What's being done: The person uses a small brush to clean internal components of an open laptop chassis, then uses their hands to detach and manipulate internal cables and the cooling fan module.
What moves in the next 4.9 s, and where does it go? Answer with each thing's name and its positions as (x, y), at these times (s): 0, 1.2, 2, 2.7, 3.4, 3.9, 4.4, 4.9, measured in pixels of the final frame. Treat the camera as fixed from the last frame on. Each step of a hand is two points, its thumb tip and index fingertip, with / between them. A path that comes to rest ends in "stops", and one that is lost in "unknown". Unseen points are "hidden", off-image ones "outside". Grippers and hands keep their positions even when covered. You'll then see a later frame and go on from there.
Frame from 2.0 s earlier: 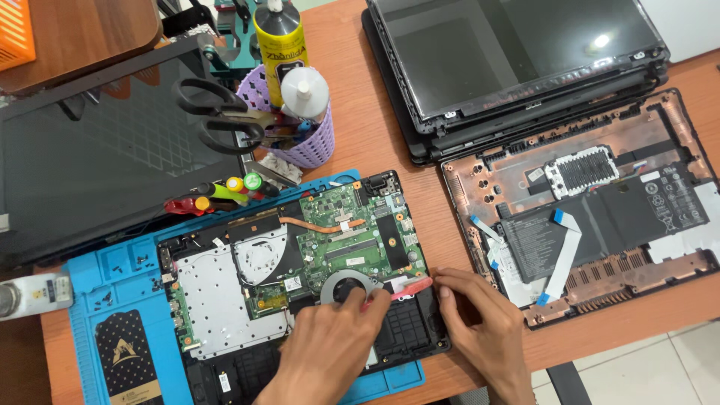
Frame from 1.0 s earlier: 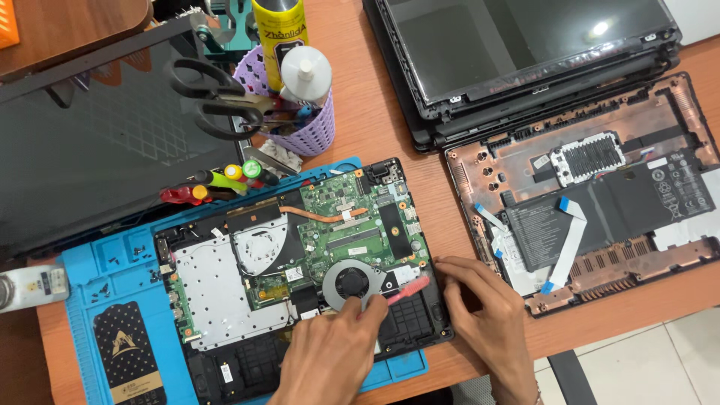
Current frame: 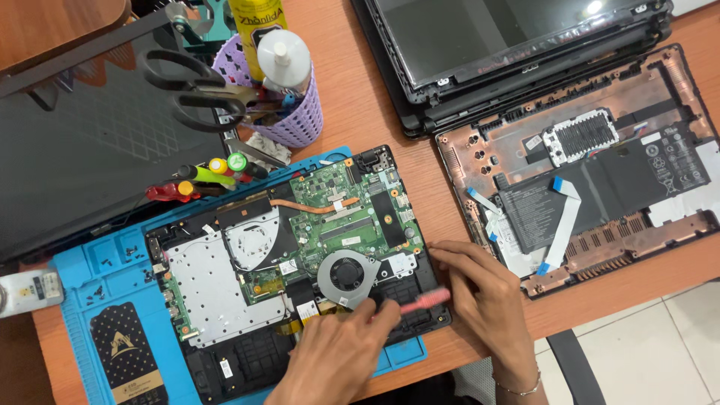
pink toothbrush: (419, 304) (418, 319) (423, 325) (424, 329) (427, 328) (428, 327) (422, 338) (427, 345)
left hand: (364, 331)/(380, 309) (365, 345)/(376, 327) (375, 350)/(386, 329) (390, 363)/(395, 330) (396, 366)/(397, 331) (398, 351)/(397, 330) (386, 363)/(392, 335) (390, 366)/(395, 340)
right hand: (454, 265)/(437, 247) (454, 263)/(436, 247) (447, 263)/(436, 246) (461, 260)/(440, 237) (459, 261)/(440, 235) (459, 261)/(439, 236) (442, 270)/(435, 237) (440, 272)/(434, 237)

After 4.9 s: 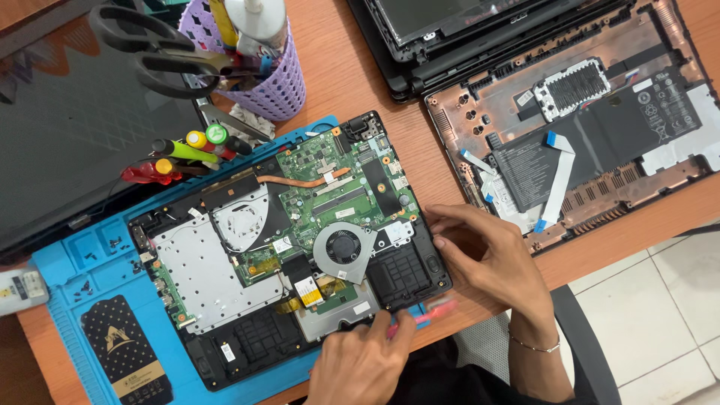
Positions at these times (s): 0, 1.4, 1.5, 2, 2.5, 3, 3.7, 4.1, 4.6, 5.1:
pink toothbrush: (426, 317) (405, 329) (405, 317) (374, 328) (366, 318) (363, 317) (384, 270) (387, 263) (393, 259) (395, 247)
left hand: (390, 341)/(394, 315) (367, 359)/(376, 332) (368, 352)/(377, 321) (346, 352)/(342, 344) (342, 343)/(335, 336) (340, 338)/(331, 331) (360, 296)/(356, 288) (362, 291)/(355, 286) (362, 296)/(364, 270) (364, 285)/(366, 264)

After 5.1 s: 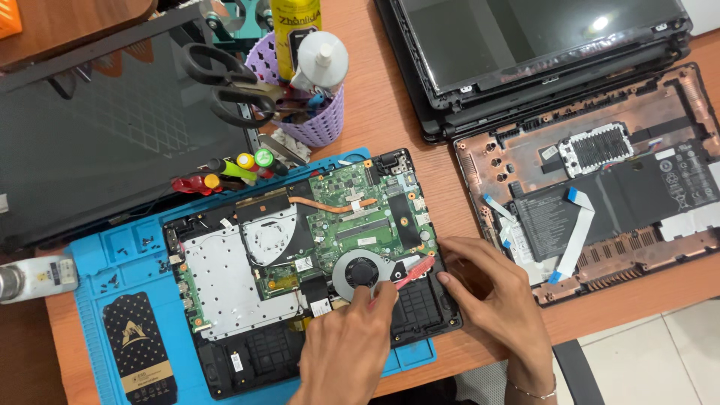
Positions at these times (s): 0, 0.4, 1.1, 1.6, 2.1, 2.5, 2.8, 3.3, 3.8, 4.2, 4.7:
pink toothbrush: (408, 278) (403, 292) (341, 221) (351, 216) (353, 218) (354, 215) (328, 223) (326, 226) (306, 218) (327, 213) (340, 214)
left hand: (375, 312)/(379, 291) (378, 314)/(373, 304) (317, 242)/(310, 239) (326, 234)/(318, 232) (327, 237)/(322, 229) (325, 236)/(325, 226) (301, 242)/(292, 242) (302, 242)/(290, 245) (283, 238)/(271, 239) (302, 232)/(295, 232) (313, 234)/(304, 234)
right hand: (441, 276)/(442, 239) (442, 276)/(443, 238) (405, 243)/(400, 201) (400, 234)/(396, 198) stops

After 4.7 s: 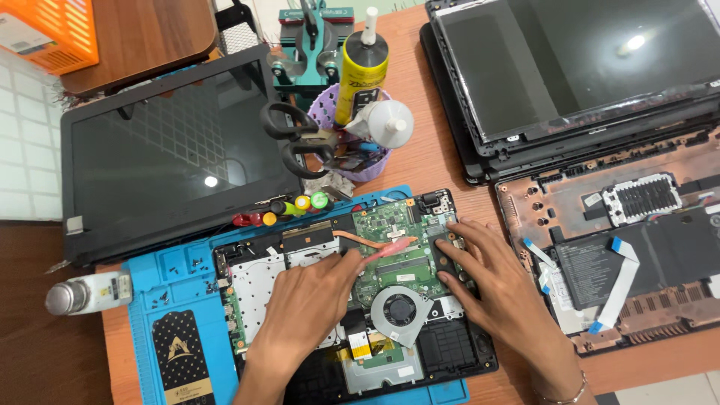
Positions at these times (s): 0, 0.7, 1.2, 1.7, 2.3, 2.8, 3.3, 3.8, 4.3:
pink toothbrush: (384, 252) (380, 255) (379, 242) (379, 234) (373, 226) (374, 237) (368, 239) (395, 231) (403, 223)
left hand: (358, 271)/(348, 269) (354, 270)/(342, 271) (356, 256)/(349, 251) (355, 249)/(348, 247) (353, 242)/(342, 240) (349, 254)/(344, 244) (344, 256)/(337, 250) (369, 248)/(361, 242) (371, 244)/(369, 237)

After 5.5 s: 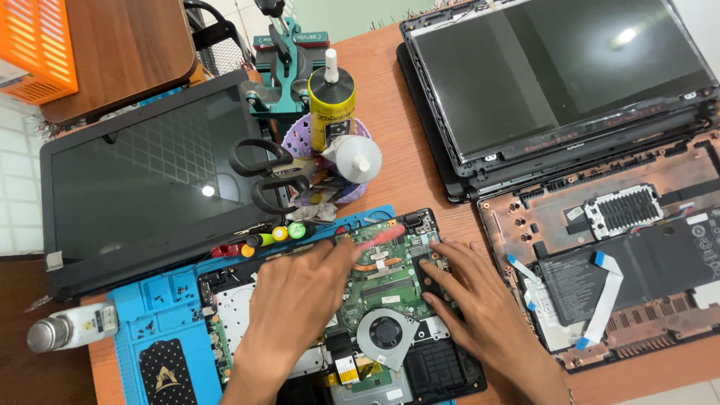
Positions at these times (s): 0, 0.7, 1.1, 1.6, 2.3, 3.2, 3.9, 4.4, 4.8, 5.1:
pink toothbrush: (377, 240) (367, 239) (381, 241) (380, 231) (383, 228) (385, 220) (383, 224) (385, 226) (388, 227) (392, 227)
left hand: (351, 257)/(340, 253) (341, 258)/(337, 251) (349, 264)/(350, 253) (342, 255)/(349, 242) (367, 243)/(352, 251) (366, 242)/(357, 245) (370, 239)/(356, 244) (363, 250)/(357, 247) (357, 261)/(359, 244) (369, 255)/(363, 248)

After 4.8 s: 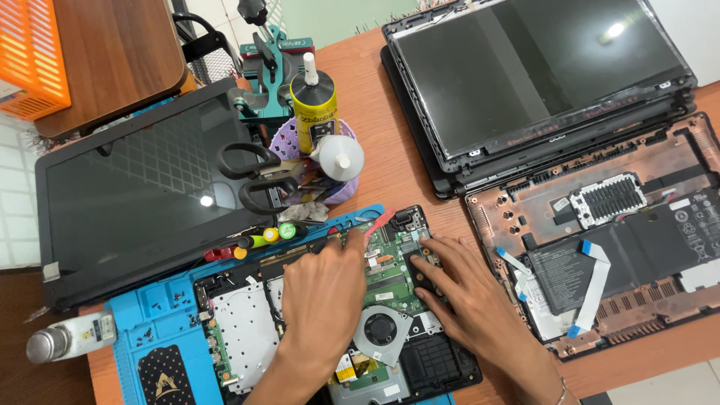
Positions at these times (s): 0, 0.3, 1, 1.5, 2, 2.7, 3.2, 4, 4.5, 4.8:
pink toothbrush: (377, 225) (380, 225) (386, 237) (390, 232) (391, 235) (380, 221) (403, 219) (405, 215) (406, 232) (408, 230)
left hand: (347, 260)/(349, 244) (358, 254)/(352, 247) (356, 267)/(355, 262) (367, 256)/(359, 254) (368, 250)/(361, 253) (364, 237)/(353, 243) (387, 235)/(374, 242) (394, 227)/(378, 235) (392, 248)/(374, 254) (394, 247)/(375, 255)
right hand: (419, 294)/(416, 259) (420, 293)/(417, 259) (420, 294)/(417, 260) (421, 294)/(417, 260) (420, 294)/(417, 260) (421, 296)/(417, 261) (425, 295)/(421, 260) (435, 292)/(432, 256) (438, 290)/(436, 257) (440, 289)/(438, 259)

